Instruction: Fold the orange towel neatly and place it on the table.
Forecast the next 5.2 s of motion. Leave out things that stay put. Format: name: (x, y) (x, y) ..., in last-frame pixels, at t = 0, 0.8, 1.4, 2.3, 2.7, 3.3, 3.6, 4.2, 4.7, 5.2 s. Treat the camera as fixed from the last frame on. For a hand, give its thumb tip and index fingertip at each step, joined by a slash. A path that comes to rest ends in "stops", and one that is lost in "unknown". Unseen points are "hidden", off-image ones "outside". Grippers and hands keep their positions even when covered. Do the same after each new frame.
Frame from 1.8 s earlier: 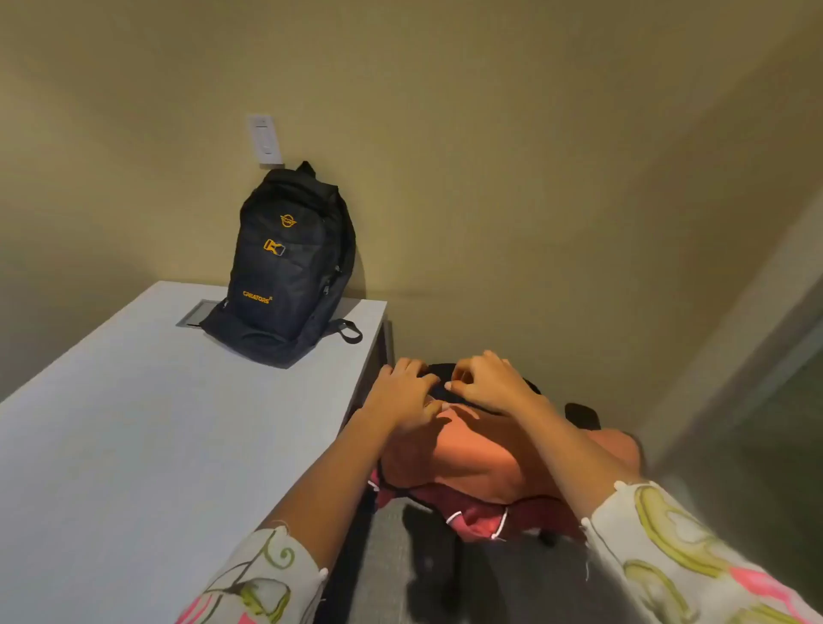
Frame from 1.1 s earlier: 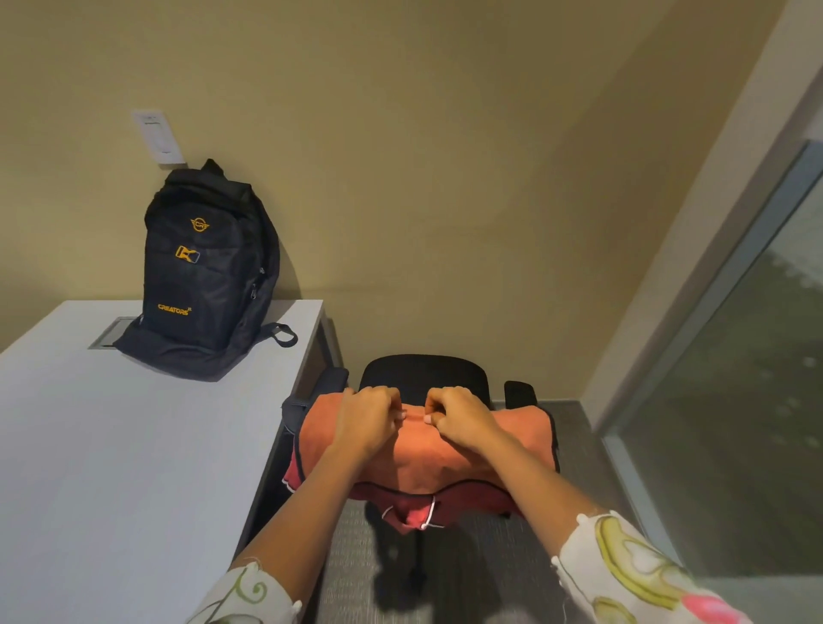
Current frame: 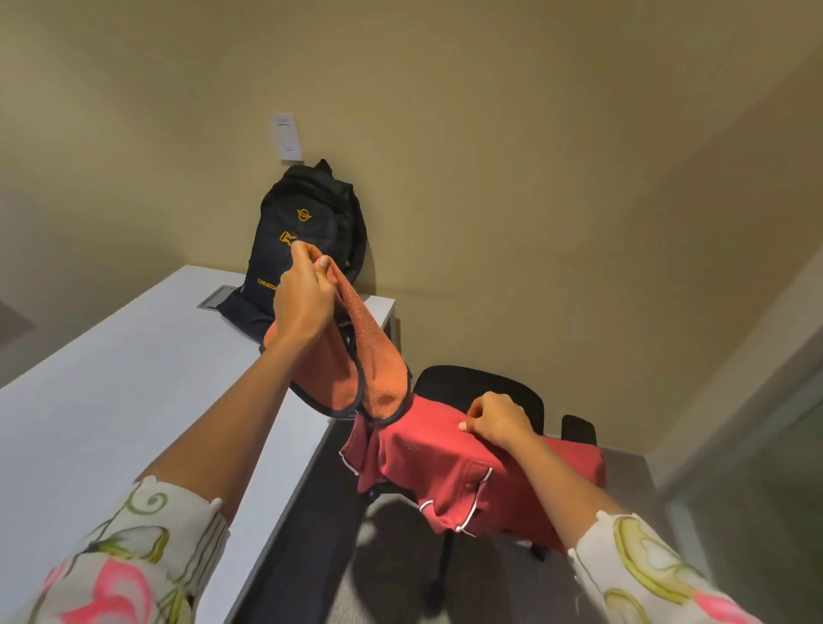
orange and gray towel with black trim: (350, 345) (325, 349) (215, 346) outside outside outside outside outside outside outside
red polo T-shirt: (463, 470) (475, 452) (391, 380) (74, 313) outside outside outside outside stops
left hand: (320, 256)/(315, 261) (291, 262)/(284, 265) (160, 236)/(157, 243) outside outside outside outside outside outside outside
right hand: (460, 424)/(469, 418) (455, 345)/(466, 357) (321, 208)/(327, 225) (31, 159)/(37, 178) outside outside outside outside outside outside

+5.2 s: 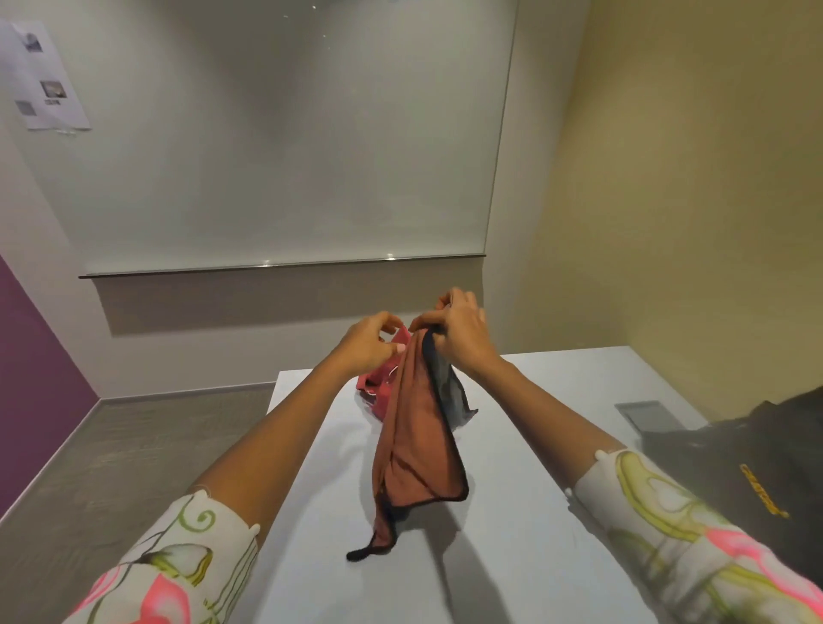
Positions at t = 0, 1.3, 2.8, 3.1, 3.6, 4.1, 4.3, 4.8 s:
orange and gray towel with black trim: (418, 437) (451, 450) (439, 570) (442, 620) outside (442, 623) (445, 614) (440, 578)
left hand: (403, 346)/(401, 325) (409, 333)/(387, 333) (315, 589)/(322, 586) outside (380, 618)/(363, 611) (436, 549)/(423, 511) (436, 548)/(423, 507) (428, 523)/(417, 492)
right hand: (428, 327)/(412, 325) (489, 407)/(493, 400) (577, 587)/(564, 587) outside (518, 581)/(519, 580) (511, 489)/(528, 501) (514, 494)/(511, 479) (455, 502)/(461, 483)

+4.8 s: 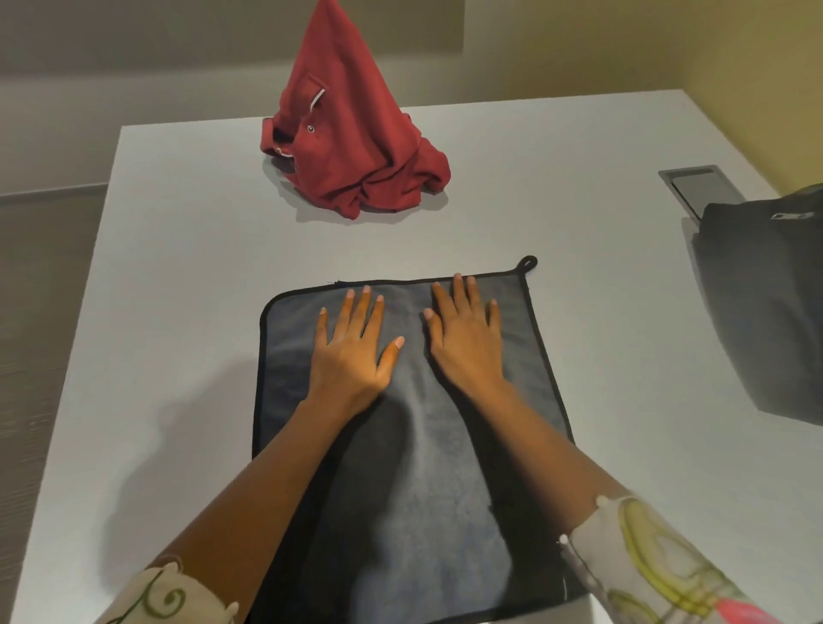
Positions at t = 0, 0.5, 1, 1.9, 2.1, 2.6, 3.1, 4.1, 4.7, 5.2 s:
orange and gray towel with black trim: (414, 437) (414, 437) (414, 437) (414, 437) (414, 437) (418, 424) (413, 405) (408, 339) (402, 329) (404, 335)
left hand: (393, 341)/(373, 300) (383, 314)/(362, 270) (358, 362)/(331, 317) (411, 438)/(381, 384) (400, 476)/(372, 413) (383, 607)/(388, 577) (346, 533)/(365, 510) (284, 284)/(278, 283) (287, 269)/(272, 273) (385, 322)/(371, 291)
right hand: (433, 311)/(441, 284) (433, 286)/(440, 256) (470, 353)/(484, 316) (486, 435)/(507, 391) (510, 461)/(525, 414) (492, 587)/(487, 558) (517, 526)/(505, 501) (527, 272)/(527, 278) (508, 251)/(518, 255) (406, 303)/(409, 278)

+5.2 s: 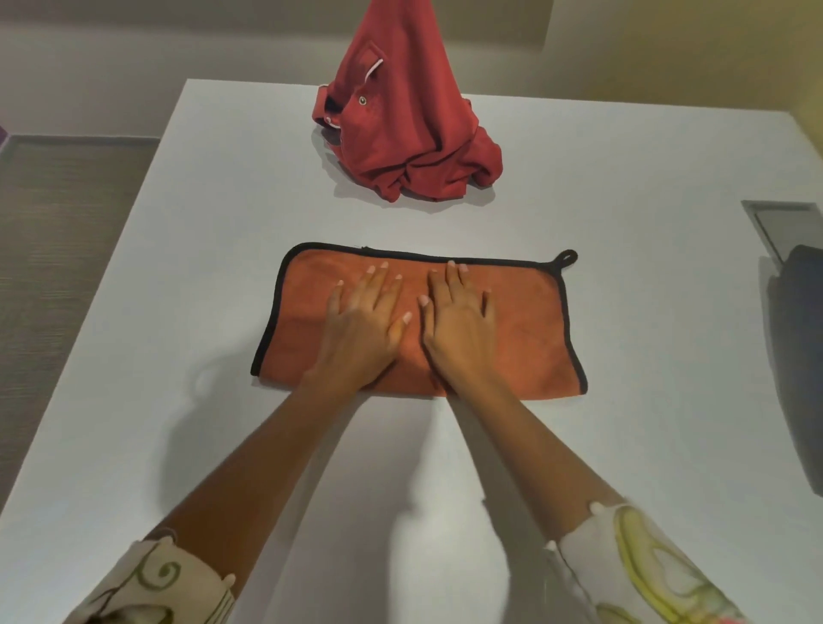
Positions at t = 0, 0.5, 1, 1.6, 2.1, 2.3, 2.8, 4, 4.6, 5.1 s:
orange and gray towel with black trim: (419, 322) (419, 322) (419, 322) (419, 322) (402, 331) (396, 328) (427, 372) (356, 329) (333, 343) (343, 330)
left hand: (403, 314)/(395, 280) (359, 323)/(338, 273) (357, 352)/(332, 304) (433, 355)/(428, 307) (540, 336)/(591, 327) (552, 336)/(589, 324) (546, 297)/(562, 298) (278, 301)/(297, 261) (261, 326)/(275, 274) (337, 333)/(335, 294)
right hand: (429, 298)/(438, 273) (511, 302)/(538, 276) (521, 320)/(541, 294) (572, 358)/(604, 357) (568, 414)/(586, 409) (569, 415)/(574, 411) (543, 386)/(559, 389) (283, 386)/(282, 376) (375, 323)/(378, 296) (362, 327)/(389, 293)

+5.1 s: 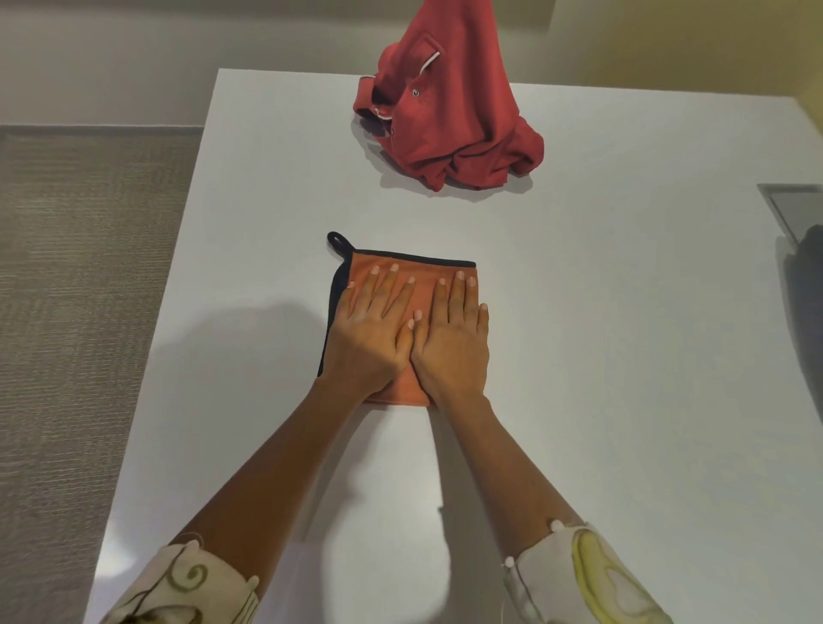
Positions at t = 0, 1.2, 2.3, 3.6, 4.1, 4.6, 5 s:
orange and gray towel with black trim: (409, 315) (405, 329) (414, 285) (419, 277) (421, 284) (436, 304) (565, 247)
left hand: (404, 318)/(400, 282) (342, 413)/(372, 368) (354, 261)/(352, 272) (410, 277)/(406, 249) (395, 279)/(413, 249) (421, 287)/(423, 277) (551, 228)/(555, 216)
right hand: (426, 312)/(448, 280) (469, 398)/(443, 375) (478, 274)/(467, 293) (429, 268)/(448, 245) (436, 281)/(441, 254) (476, 300)/(480, 299) (622, 237)/(609, 241)

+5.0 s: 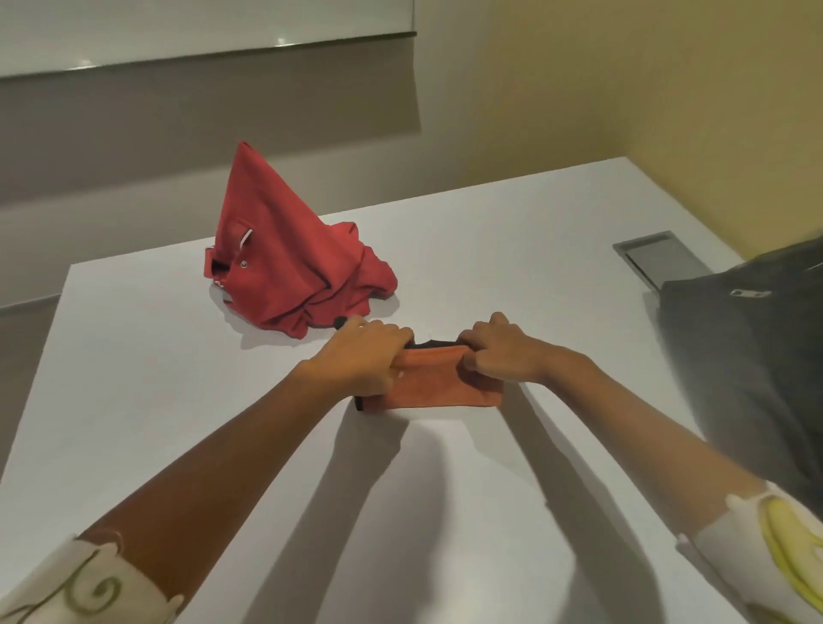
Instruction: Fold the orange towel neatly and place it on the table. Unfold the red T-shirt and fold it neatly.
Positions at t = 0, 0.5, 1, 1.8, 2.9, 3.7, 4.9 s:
orange and gray towel with black trim: (427, 376) (517, 242) (529, 222) (522, 226) stops
red polo T-shirt: (289, 257) (289, 257) (289, 257) (289, 257) (277, 298) (280, 423) (377, 495)
left hand: (404, 364)/(407, 348) (474, 241)/(482, 227) (487, 237)/(498, 225) (514, 267)/(502, 236) (252, 381)/(266, 332) (197, 574)/(246, 523) (251, 567)/(233, 484)
right hand: (474, 357)/(468, 359) (556, 242)/(552, 233) (563, 238)/(564, 226) (566, 265)/(565, 230) (323, 346)/(324, 329) (318, 567)/(340, 502) (468, 465)/(464, 432)

